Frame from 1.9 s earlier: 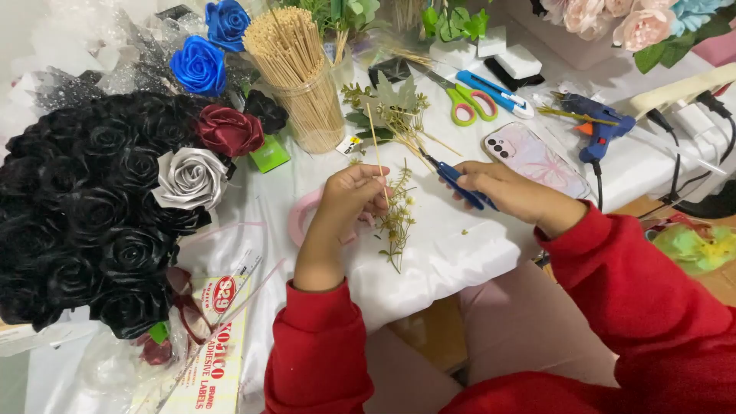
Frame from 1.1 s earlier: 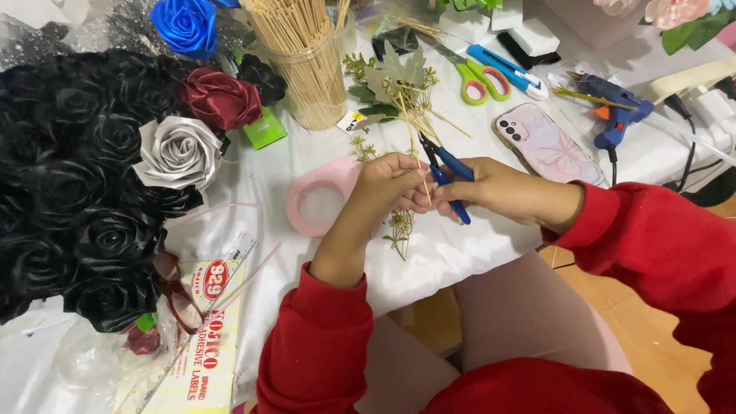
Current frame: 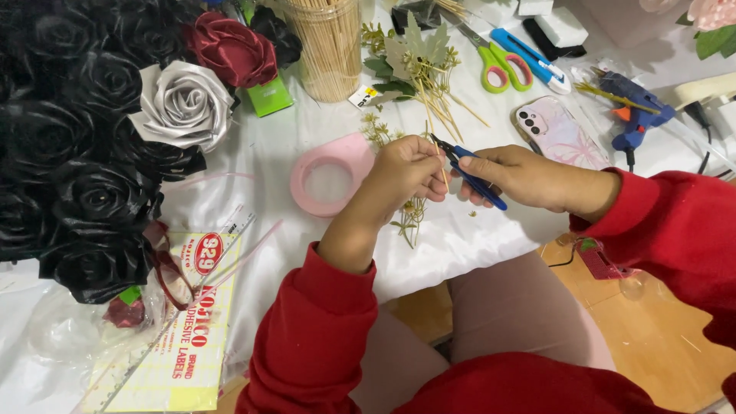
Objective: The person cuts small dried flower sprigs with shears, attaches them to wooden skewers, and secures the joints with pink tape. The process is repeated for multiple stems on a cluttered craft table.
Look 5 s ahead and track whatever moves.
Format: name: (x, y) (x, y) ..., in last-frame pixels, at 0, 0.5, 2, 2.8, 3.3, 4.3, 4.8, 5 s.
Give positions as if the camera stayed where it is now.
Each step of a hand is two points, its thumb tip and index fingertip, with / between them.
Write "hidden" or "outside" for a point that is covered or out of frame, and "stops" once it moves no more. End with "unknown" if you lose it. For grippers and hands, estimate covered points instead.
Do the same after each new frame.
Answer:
blue-handled cutting pliers: (468, 168) (466, 167) (466, 174) (480, 121) (533, 115) stops
wooden skewer: (440, 162) (439, 164) (437, 172) (421, 162) (373, 122) (380, 123) (359, 110) (359, 112)
left hand: (442, 162)/(446, 161) (439, 161)/(444, 160) (435, 174)/(443, 177) (416, 148)/(425, 144) (369, 112)/(377, 103) (381, 118)/(389, 108) (358, 105)/(362, 95) (357, 105)/(361, 95)
right hand: (455, 159)/(465, 195) (456, 155)/(467, 194) (454, 180)/(475, 202) (465, 120)/(473, 143) (428, 141)/(427, 103) (420, 81)/(415, 71) (404, 134)/(399, 129) (400, 143)/(402, 139)

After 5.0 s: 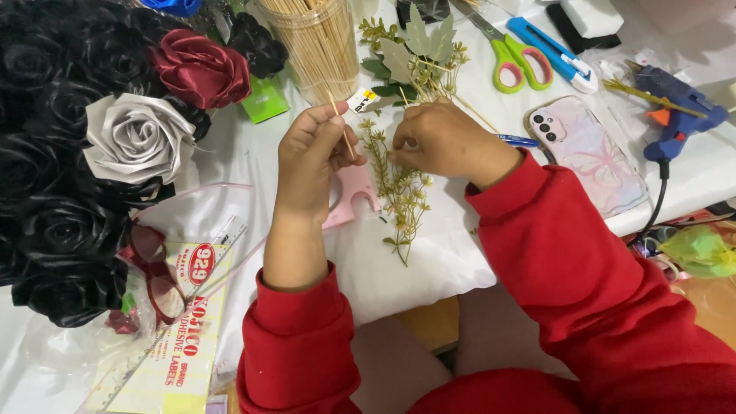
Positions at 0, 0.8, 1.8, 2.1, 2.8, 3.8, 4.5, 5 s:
wooden skewer: (343, 127) (385, 145) (379, 135) (383, 134) (386, 131) (392, 139) (396, 139) (398, 141)
small white flower sprig: (376, 143) (412, 97) (381, 79) (396, 72) (431, 50) (434, 50) (427, 54) (423, 51)
left hand: (339, 121)/(346, 108) (386, 141)/(390, 136) (381, 130)/(379, 126) (384, 133)/(381, 131) (386, 135)/(386, 129) (391, 137)/(393, 119) (396, 140)/(396, 129) (394, 141)/(395, 133)
right hand: (393, 155)/(396, 150) (412, 80)/(418, 88) (380, 120)/(384, 96) (381, 113)/(385, 101) (410, 89)/(416, 83) (408, 90)/(416, 87) (401, 98)/(408, 88) (400, 103)/(406, 89)

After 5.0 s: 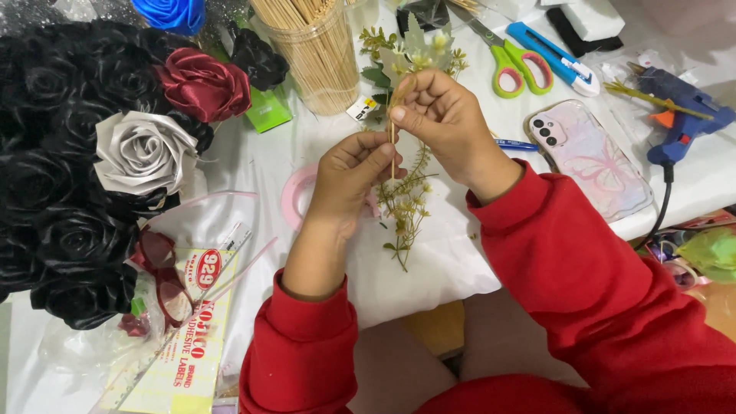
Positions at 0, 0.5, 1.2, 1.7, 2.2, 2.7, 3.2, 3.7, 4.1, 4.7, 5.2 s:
wooden skewer: (393, 149) (382, 156) (378, 158) (325, 128) (327, 127) (319, 127) (334, 125) (321, 125) (310, 129) (288, 123) (288, 122)
small white flower sprig: (414, 63) (416, 86) (420, 92) (309, 77) (317, 57) (343, 107) (381, 103) (358, 88) (362, 94) (317, 72) (319, 79)
pink tape dispenser: (306, 195) (306, 195) (306, 195) (306, 195) (342, 194) (350, 180) (368, 176) (350, 181) (338, 179) (336, 167) (326, 169)
left hand: (390, 150)/(391, 141) (380, 148)/(384, 147) (383, 149)/(389, 150) (323, 130)/(331, 135) (325, 129)/(333, 135) (314, 126)/(322, 130) (323, 130)/(334, 136) (311, 133)/(321, 133) (304, 135)/(312, 131) (285, 133)/(290, 128) (279, 130)/(291, 127)
right hand: (393, 113)/(398, 100) (385, 130)/(372, 124) (384, 135)/(382, 134) (370, 162)/(352, 156) (359, 199)/(342, 169) (373, 178)/(376, 132) (384, 160)/(378, 157) (386, 142)/(384, 133) (379, 167)/(379, 167) (401, 130)/(413, 134) (383, 141)/(401, 149)

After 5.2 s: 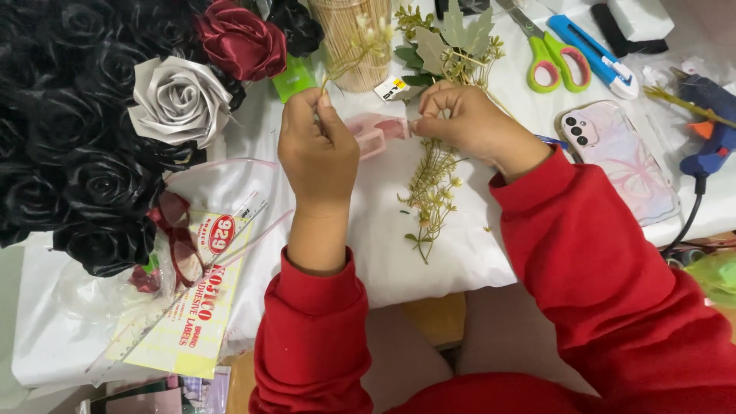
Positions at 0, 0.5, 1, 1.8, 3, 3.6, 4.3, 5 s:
wooden skewer: (322, 91) (327, 91) (347, 95) (404, 123) (409, 116) (396, 111) (420, 130) (422, 144)
small white flower sprig: (359, 48) (367, 54) (368, 47) (409, 38) (447, 47) (432, 64) (447, 66) (453, 59)
pink tape dispenser: (369, 136) (368, 129) (345, 127) stops
left hand: (312, 98)/(324, 97) (321, 98)/(328, 97) (345, 101)/(355, 113) (403, 115)/(408, 124) (402, 116)/(409, 123) (392, 113)/(400, 127) (412, 131)/(415, 144) (421, 142)/(420, 156)
right hand: (412, 123)/(429, 133) (409, 125)/(422, 131) (423, 86)/(435, 99) (414, 116)/(423, 119) (404, 109)/(423, 117) (416, 82)/(414, 63) (415, 137)/(397, 106) (425, 141)/(414, 135)

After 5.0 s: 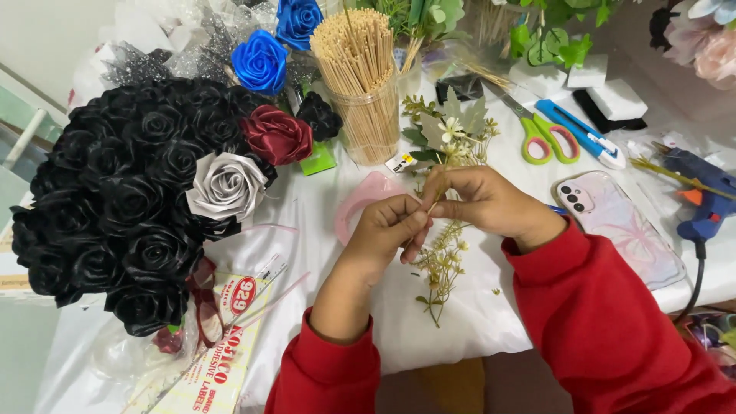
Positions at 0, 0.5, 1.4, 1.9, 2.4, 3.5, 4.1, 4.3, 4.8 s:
wooden skewer: (427, 214) (421, 193) (424, 195) (420, 203) (420, 190) (420, 183) (421, 187) (420, 185) (413, 185)
small white flower sprig: (450, 146) (447, 130) (434, 138) (446, 149) (453, 146) (431, 135) (426, 139) (432, 140) (432, 131)
left hand: (426, 212)/(425, 224) (419, 195)/(423, 202) (422, 200)/(425, 204) (424, 198)/(428, 205) (417, 192)/(421, 200) (417, 193)/(416, 196) (417, 194)/(425, 200) (416, 189)/(418, 192) (411, 189)/(414, 192)
right hand: (428, 212)/(419, 207) (423, 191)/(426, 190) (427, 197)/(416, 179) (421, 194)/(428, 197) (419, 189)/(423, 191) (418, 182)/(420, 185) (416, 188)/(415, 183) (420, 178)/(423, 178) (415, 182)/(412, 178)

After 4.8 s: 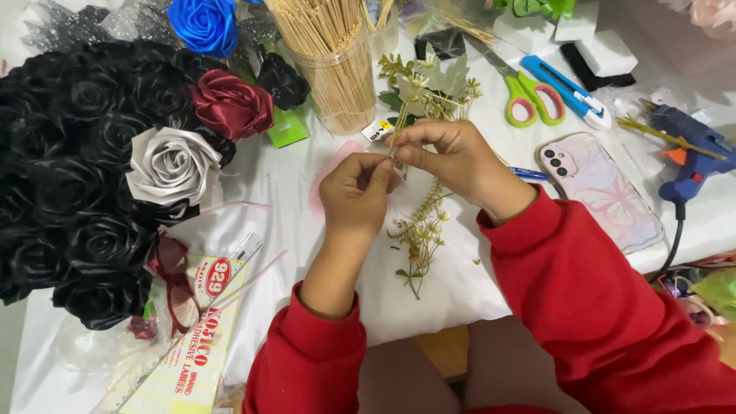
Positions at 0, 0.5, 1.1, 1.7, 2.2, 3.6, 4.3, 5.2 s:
wooden skewer: (390, 156) (397, 161) (402, 164) (399, 159) (400, 165) (410, 160) (401, 158) (407, 162)
small white flower sprig: (408, 94) (428, 109) (398, 96) (408, 98) (437, 106) (437, 121) (436, 117) (437, 95)
left hand: (389, 161)/(392, 164) (394, 164)/(401, 171) (399, 168)/(407, 177) (396, 163)/(400, 172) (394, 164)/(405, 178) (408, 164)/(413, 172) (400, 167)/(405, 171) (406, 170)/(408, 167)
right hand: (392, 153)/(388, 149) (394, 160)/(398, 161) (399, 167)/(394, 152) (399, 157)/(401, 154) (398, 162)/(394, 154) (406, 160)/(420, 162) (392, 168)/(398, 168) (407, 136)/(407, 142)

